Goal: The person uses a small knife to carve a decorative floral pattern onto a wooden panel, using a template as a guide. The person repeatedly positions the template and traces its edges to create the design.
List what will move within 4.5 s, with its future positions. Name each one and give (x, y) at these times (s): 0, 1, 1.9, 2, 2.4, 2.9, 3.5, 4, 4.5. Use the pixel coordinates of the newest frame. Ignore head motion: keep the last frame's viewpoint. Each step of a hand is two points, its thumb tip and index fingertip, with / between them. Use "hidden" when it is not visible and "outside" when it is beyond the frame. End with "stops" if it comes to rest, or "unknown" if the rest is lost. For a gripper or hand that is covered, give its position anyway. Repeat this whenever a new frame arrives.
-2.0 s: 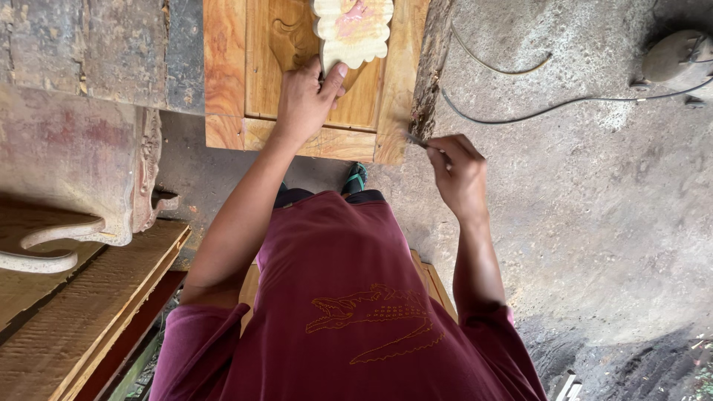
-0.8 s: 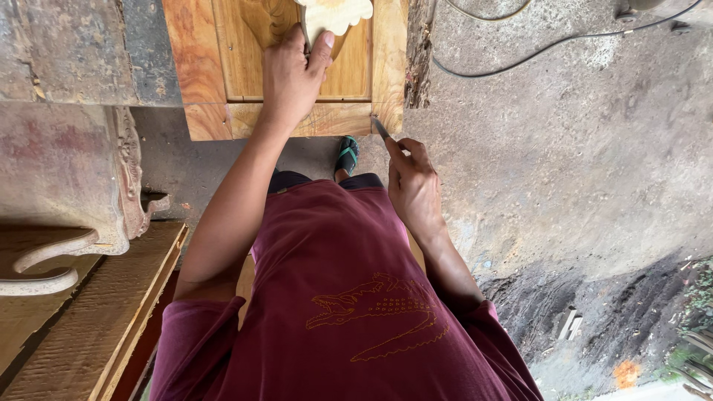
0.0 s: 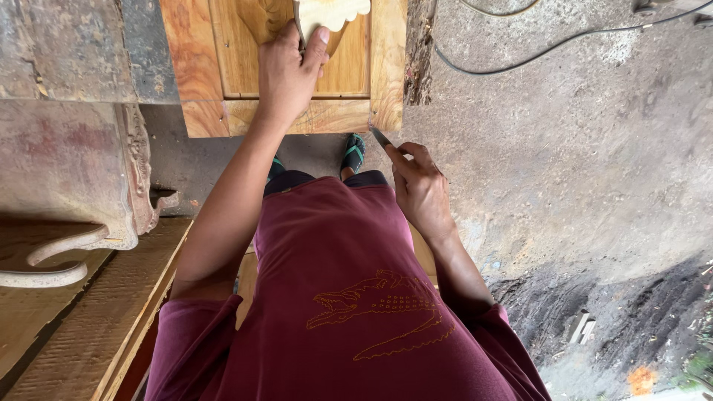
scalloped wooden piece with pink putty: (331, 9) (324, 5) (325, 1) outside outside outside (277, 72) (191, 207) (123, 182)
small black-handled knife: (384, 141) (382, 129) (391, 138) (387, 135) (394, 137) (470, 155) (457, 125) (413, 112) (350, 162)
left hand: (324, 32)/(318, 43) (321, 32)/(316, 46) (321, 32)/(315, 46) (322, 32)/(315, 46) (323, 27)/(315, 41) (306, 34)/(302, 44) (290, 131)/(301, 140) (242, 231)/(255, 224) (177, 216)/(194, 211)
right hand: (396, 161)/(386, 143) (399, 157)/(390, 139) (413, 155)/(400, 142) (411, 155)/(398, 143) (410, 145)/(400, 136) (456, 162)/(463, 161) (440, 127)/(439, 122) (400, 124)/(395, 111) (337, 173)/(334, 160)

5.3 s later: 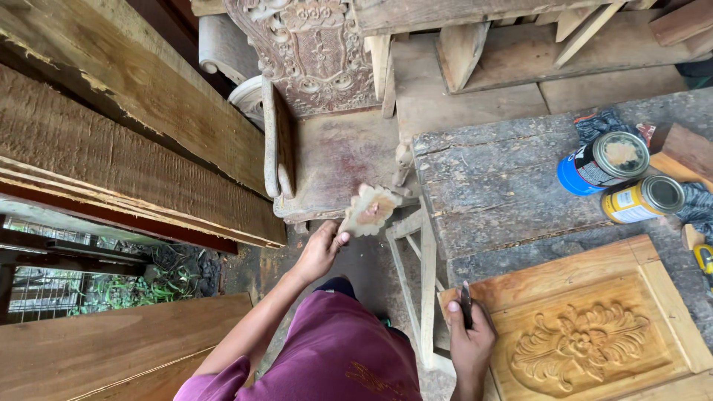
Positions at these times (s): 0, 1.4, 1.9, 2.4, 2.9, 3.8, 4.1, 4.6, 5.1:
scalloped wooden piece with pink putty: (371, 209) (450, 216) (411, 210) (457, 202) (455, 213) (458, 213) stops
small black-handled knife: (466, 305) (415, 314) (418, 323) (422, 295) (406, 268) (414, 240) (418, 231) (418, 225) (421, 222)
left hand: (349, 233)/(341, 234) (425, 182)/(429, 186) (401, 174)/(404, 175) (489, 175)/(478, 164) (494, 200)/(513, 186) (503, 204)/(518, 188) (500, 204)/(516, 187) (501, 198)/(526, 186) (505, 202)/(522, 184)
right hand: (454, 302)/(457, 293) (405, 309)/(418, 309) (407, 319)/(414, 315) (411, 287)/(420, 287) (398, 268)/(404, 267) (409, 244)/(414, 241) (412, 229)/(415, 229) (418, 223)/(426, 224) (413, 223)/(427, 219)

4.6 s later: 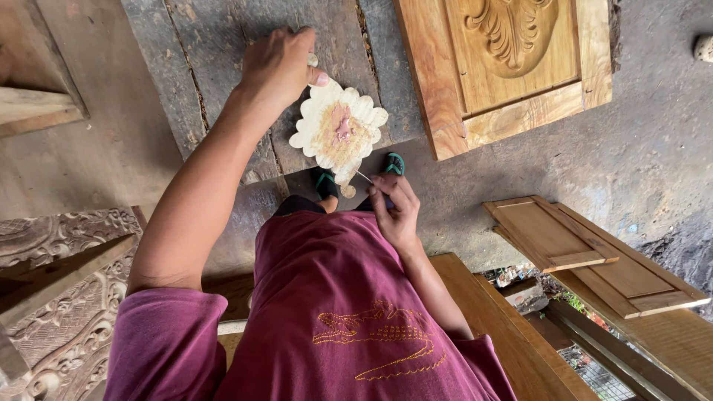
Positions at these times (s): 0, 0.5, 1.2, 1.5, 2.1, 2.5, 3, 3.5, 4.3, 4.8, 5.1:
scalloped wooden piece with pink putty: (339, 128) (344, 125) (350, 121) (347, 120) (345, 119) (347, 118) (348, 117) (328, 122) (343, 144) (360, 76) (394, 37)
small black-handled knife: (372, 183) (368, 180) (372, 177) (369, 176) (385, 186) (388, 179) (378, 179) (404, 184) (540, 119) (509, 105) (494, 103)
left hand: (325, 77)/(307, 45) (331, 71)/(307, 50) (336, 68)/(314, 46) (335, 69)/(311, 44) (332, 67)/(308, 44) (336, 66)/(310, 40) (336, 66)/(314, 31) (315, 71)/(294, 41) (296, 136)/(284, 133) (302, 82)/(296, 79) (342, 54)/(329, 56)
right hand: (370, 183)/(371, 174) (369, 187)/(366, 174) (371, 177)/(372, 180) (366, 175)/(371, 181) (396, 192)/(395, 182) (395, 186)/(394, 176) (394, 188)/(391, 180) (412, 189)/(417, 181) (552, 127)/(551, 116) (532, 109)/(521, 99) (522, 105)/(511, 97)

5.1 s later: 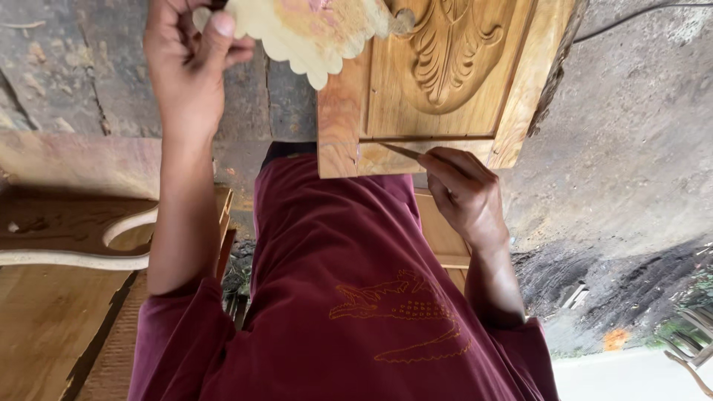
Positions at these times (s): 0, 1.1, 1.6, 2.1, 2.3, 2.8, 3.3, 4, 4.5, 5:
scalloped wooden piece with pink putty: (312, 20) (332, 39) (333, 35) (328, 39) (327, 41) (331, 38) (330, 48) (343, 55) stops
small black-handled knife: (408, 153) (412, 154) (410, 155) (420, 160) (423, 150) (411, 151) (420, 156) (412, 153) (413, 143) (422, 149)
left hand: (221, 17)/(210, 7) (255, 44)/(238, 27) (258, 40)/(234, 23) (256, 42)/(237, 29) (250, 45)/(238, 32) (257, 38)/(241, 37) (252, 42)/(241, 46) (260, 47)/(246, 77) (258, 47)/(244, 79) (254, 53)/(246, 70)
right hand: (435, 167)/(425, 156) (436, 168)/(426, 159) (429, 173)/(420, 161) (447, 170)/(435, 163) (455, 151)/(441, 144) (440, 152)/(428, 143) (453, 163)/(436, 156) (443, 160)/(424, 152) (445, 148)/(429, 138) (436, 159)/(420, 150)

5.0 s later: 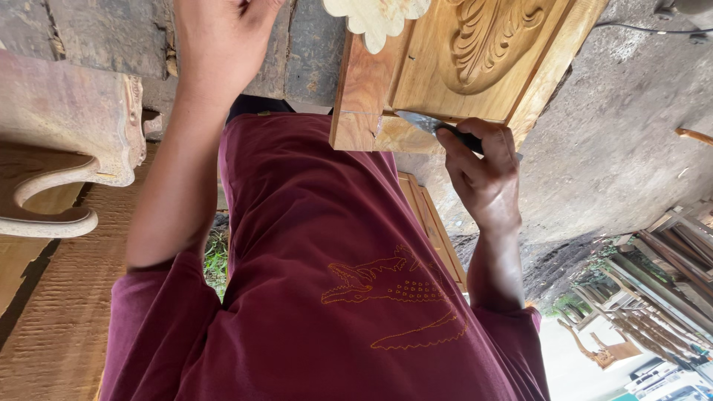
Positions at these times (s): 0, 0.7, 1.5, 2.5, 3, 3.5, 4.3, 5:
scalloped wooden piece with pink putty: (377, 13) (368, 14) (367, 18) hidden hidden (366, 25) outside outside
small black-handled knife: (439, 128) (439, 127) (428, 121) (427, 119) (424, 119) (423, 117) (456, 132) (514, 149)
right hand: (450, 141)/(439, 129) (450, 139)/(435, 130) (453, 136)/(438, 125) (448, 136)/(434, 123) (451, 135)/(436, 124) (453, 130)/(439, 120) (479, 140)/(477, 130) (513, 153)/(519, 147)

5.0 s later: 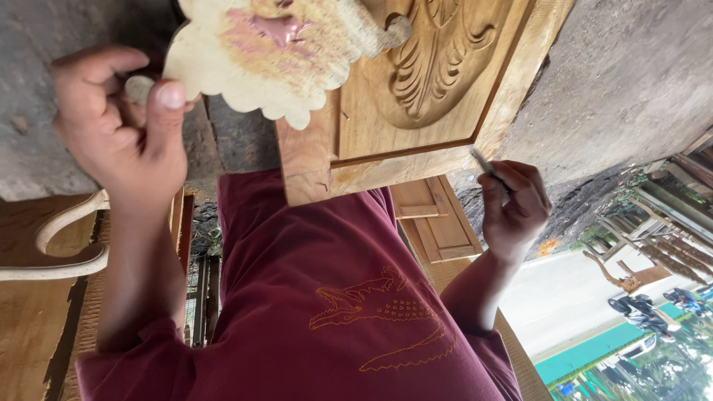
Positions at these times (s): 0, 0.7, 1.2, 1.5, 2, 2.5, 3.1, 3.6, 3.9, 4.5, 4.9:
scalloped wooden piece with pink putty: (273, 42) (212, 64) (134, 187) (127, 208) (124, 205) (127, 161) (249, 12) outside outside outside outside
small black-handled knife: (488, 169) (546, 126) (551, 76) (548, 63) (524, 95) (527, 96) (538, 85) (558, 97) (540, 79) (366, 88) (522, 87)
left hand: (174, 91)/(136, 68) (188, 129)/(178, 153) (192, 264)/(201, 247) (198, 284)/(206, 258) (189, 275)/(203, 245) (188, 254)/(190, 213) (225, 106)/(223, 54) (251, 90)/(242, 61) (251, 86)/(241, 60) (230, 95)/(233, 77) (207, 96)/(207, 54)
right hand: (487, 173)/(494, 166) (544, 134)/(544, 127) (549, 89)/(547, 82) (541, 84)/(538, 75) (518, 107)/(522, 91) (519, 112)/(528, 93) (531, 113)/(532, 90) (572, 88)/(568, 78) (535, 92)/(551, 78) (398, 114)/(394, 97) (502, 94)/(516, 80)

